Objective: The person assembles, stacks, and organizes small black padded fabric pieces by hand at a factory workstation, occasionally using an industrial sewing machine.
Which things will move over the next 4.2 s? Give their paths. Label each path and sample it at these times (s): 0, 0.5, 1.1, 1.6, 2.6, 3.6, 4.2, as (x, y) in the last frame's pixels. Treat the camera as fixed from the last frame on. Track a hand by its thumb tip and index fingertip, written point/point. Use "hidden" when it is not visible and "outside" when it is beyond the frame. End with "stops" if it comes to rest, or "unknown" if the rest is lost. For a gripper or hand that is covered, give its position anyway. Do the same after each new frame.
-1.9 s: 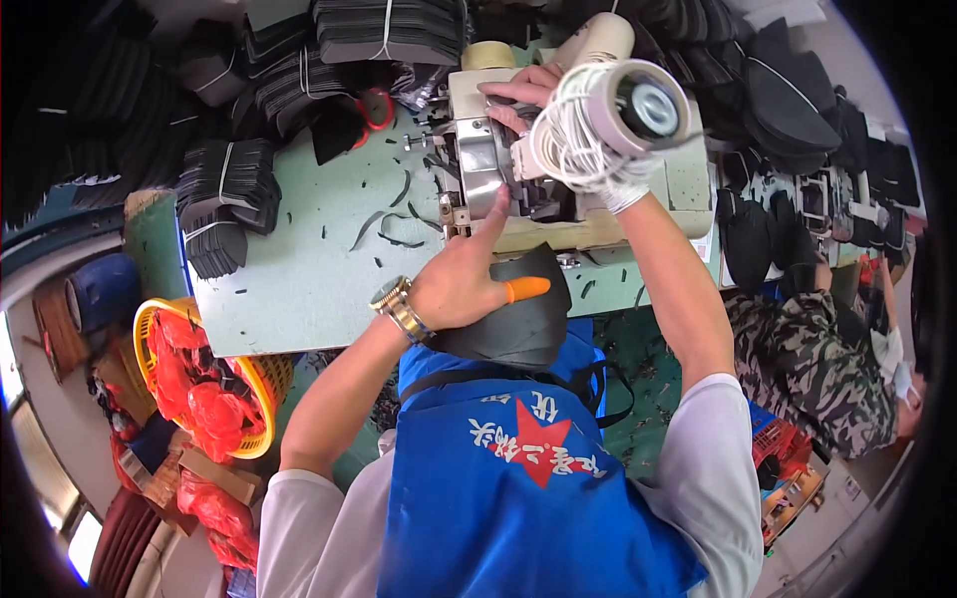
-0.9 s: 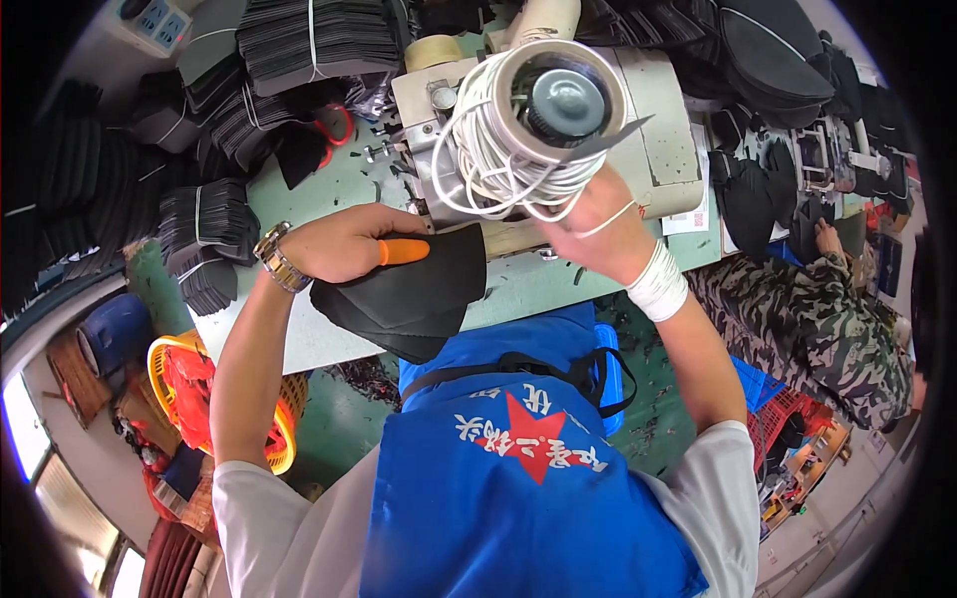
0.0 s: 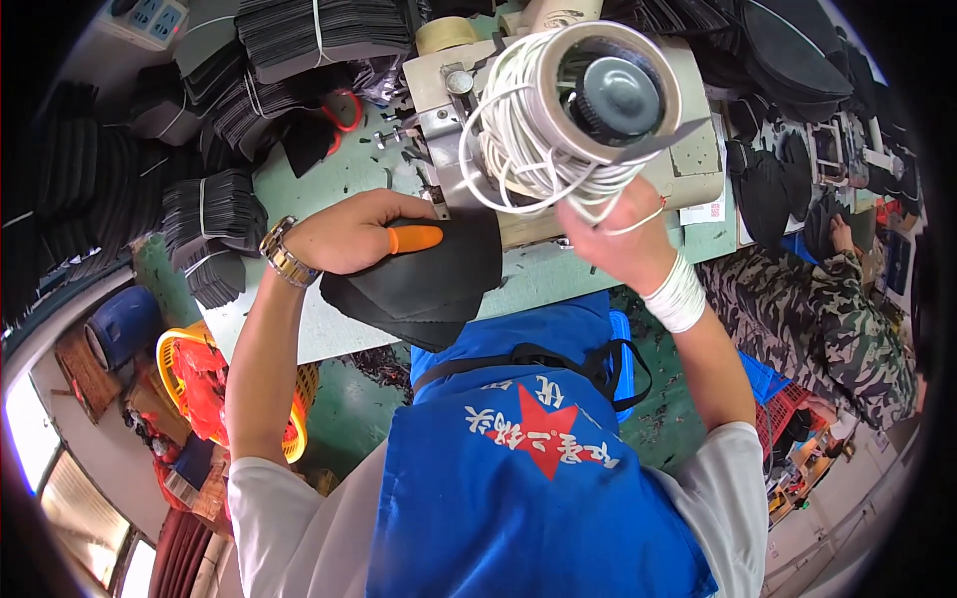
stack of black and grey fabric pieces: (423, 278) (441, 274) (399, 280) (423, 288) (453, 288) (414, 266) (481, 355)
left hand: (430, 234)/(438, 234) (463, 221)/(464, 216) (411, 221)/(428, 211) (392, 213)/(409, 192) (450, 251)/(447, 252) (441, 212)/(462, 165) (463, 359)/(438, 355)
right hand: (565, 188)/(572, 179) (581, 203)/(585, 183) (592, 252)/(593, 238) (590, 250)/(588, 235) (663, 170)/(653, 83) (633, 180)/(637, 167) (645, 155)/(685, 109)

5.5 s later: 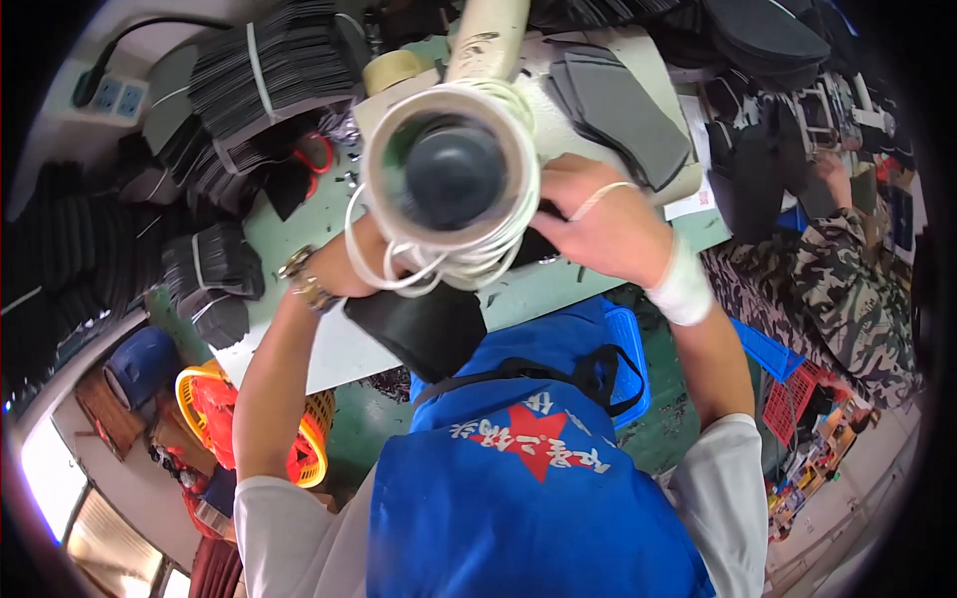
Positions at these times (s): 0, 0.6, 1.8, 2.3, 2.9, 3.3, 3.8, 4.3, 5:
stack of black and grey fabric pieces: (426, 326) (436, 318) (455, 308) (450, 305) (644, 115) (613, 100) (721, 254) (544, 388) (570, 423)
left hand: (405, 260)/(432, 218) (380, 253)/(387, 201) (385, 265)/(390, 257) (421, 261)/(422, 264) (409, 274)/(413, 294) (625, 230)/(612, 198) (657, 261)/(638, 246) (534, 444)/(532, 385) (593, 491)/(612, 465)
right hand: (542, 209)/(544, 191) (561, 242)/(553, 216) (564, 230)/(549, 198) (515, 239)/(514, 199) (543, 229)/(536, 202) (630, 147)/(653, 52) (757, 271)/(715, 227) (595, 411)/(574, 392) (642, 455)/(631, 448)

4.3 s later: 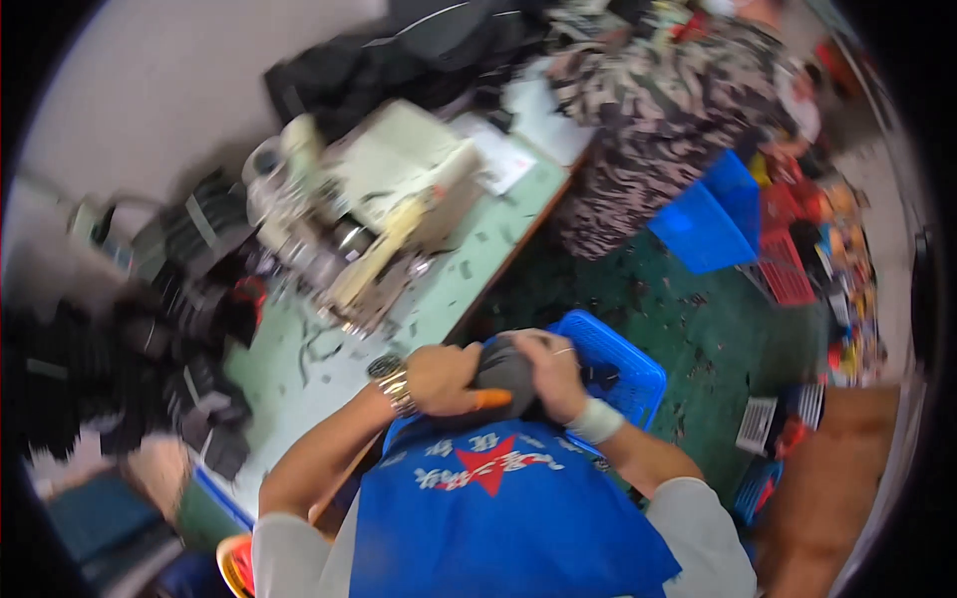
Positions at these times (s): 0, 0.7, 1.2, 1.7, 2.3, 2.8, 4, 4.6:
stack of black and grey fabric pieces: (504, 377) (567, 403) (561, 398) (544, 436) (539, 335) (617, 383) hidden hidden
left hand: (500, 403)/(468, 361) (614, 423)/(617, 394) (605, 419)/(615, 389) (600, 447)/(599, 420) (622, 372)/(622, 356) (504, 384)/(493, 370) (383, 298)/(332, 273) (380, 294)/(338, 274)
right hand: (524, 337)/(502, 341) (642, 369)/(619, 367) (639, 410)/(648, 373) (632, 443)/(604, 404) (624, 416)/(662, 368) (616, 413)/(622, 419) (305, 234)/(293, 222) (301, 239)/(294, 224)

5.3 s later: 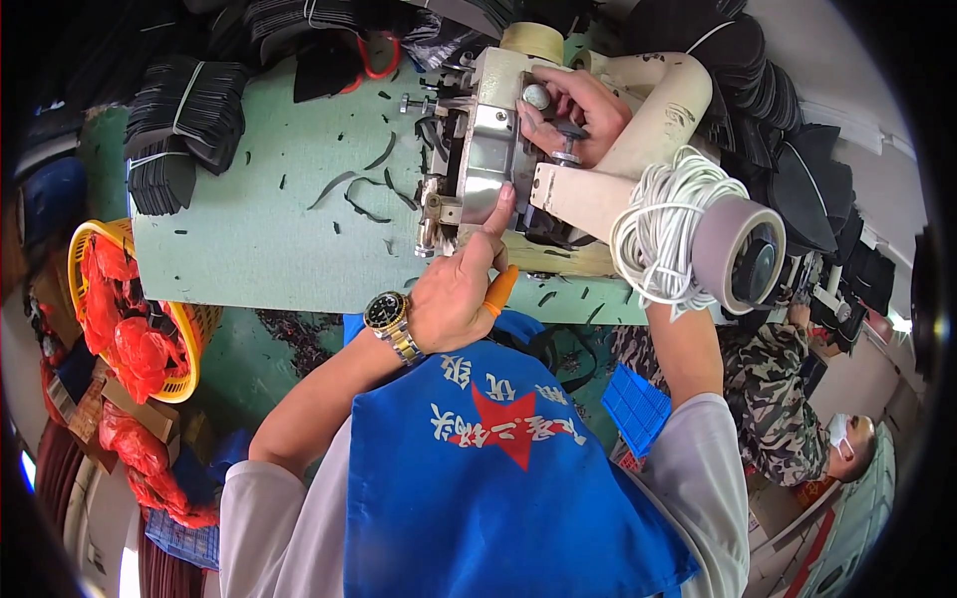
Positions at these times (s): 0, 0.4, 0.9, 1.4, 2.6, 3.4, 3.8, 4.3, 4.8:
left hand: (498, 280)/(495, 250) (501, 274)/(487, 255) (502, 276)/(503, 227) (499, 281)/(502, 197) (416, 173)/(424, 119) (467, 101)/(463, 105) (399, 98)/(414, 85) (437, 98)/(448, 74) (412, 85)/(412, 66)
right hand: (523, 119)/(527, 76) (525, 114)/(525, 77) (521, 116)/(532, 71) (514, 102)/(529, 77) (473, 412)/(481, 390) (473, 429)/(471, 437) (468, 427)/(465, 430) (462, 430)/(458, 434) (458, 430)/(451, 438)

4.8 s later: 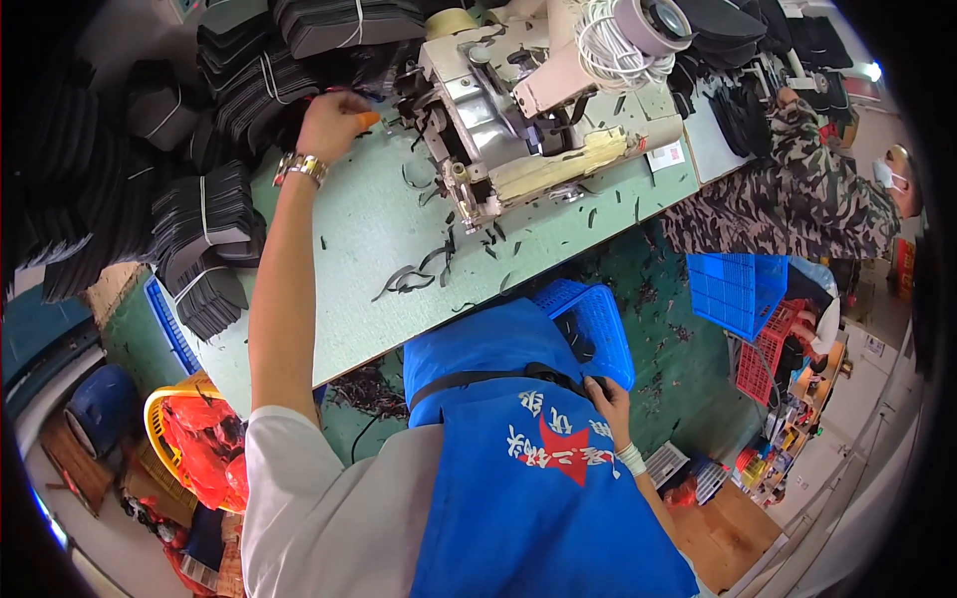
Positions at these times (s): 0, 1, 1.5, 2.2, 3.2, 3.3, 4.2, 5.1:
thick bundle of dark grey fabric pieces: (208, 299) (208, 299) (208, 299) (208, 299) (233, 332) (262, 366) (414, 364) (536, 460)
black fabric trimmings: (419, 274) (419, 274) (419, 274) (539, 301) hidden hidden hidden hidden
left hand: (379, 118)/(369, 106) (431, 126)/(418, 135) (418, 200)/(406, 176) (538, 305)/(526, 289) (267, 339)/(194, 325) (298, 386)/(224, 356) (360, 351)/(409, 318) (459, 490)/(514, 375)
right hand: (588, 378)/(586, 390) (581, 365)/(580, 376) (587, 371)/(585, 384) (633, 379)/(634, 376) (549, 340)/(553, 331) (532, 343)/(537, 332) (452, 413)/(468, 415) (608, 443)/(616, 438)

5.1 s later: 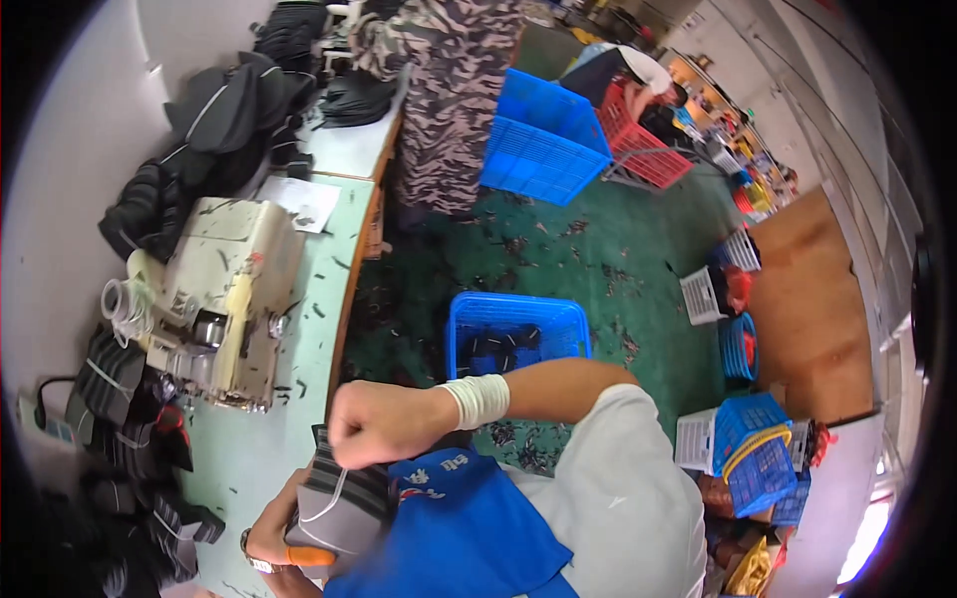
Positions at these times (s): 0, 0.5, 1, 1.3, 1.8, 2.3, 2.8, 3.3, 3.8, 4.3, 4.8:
thick bundle of dark grey fabric pieces: (341, 508) (301, 496) (221, 498) (265, 496) (246, 492) (254, 503) (264, 547) (263, 551) (269, 559) (277, 554) (277, 560)
small stack of black fabric pieces: hidden hidden hidden hidden hidden (252, 475) (236, 464) (246, 473) stops
small stack of black fabric pieces: hidden hidden hidden hidden hidden hidden hidden (286, 520) (250, 484) (255, 497) (255, 497)
small stack of black fabric pieces: hidden hidden hidden hidden hidden hidden hidden hidden hidden (296, 518) (252, 439)
left hand: (332, 562)/(319, 466) (265, 532)/(249, 469) (229, 538)/(224, 510) (278, 520)/(267, 511) (232, 485)/(211, 493) (255, 486)/(228, 508) (277, 539)/(244, 573) (273, 545)/(250, 566) (283, 543)/(254, 576) (284, 561)/(266, 565) (287, 552)/(268, 577)
right hand: (350, 458)/(377, 443) (270, 433)/(238, 399) (240, 534)/(240, 446) (279, 494)/(271, 467) (254, 474)/(275, 467) (262, 476)/(269, 476) (270, 483)/(246, 461) (278, 540)/(287, 512) (265, 505)/(250, 493) (273, 523)/(293, 520) (255, 444)/(248, 434)

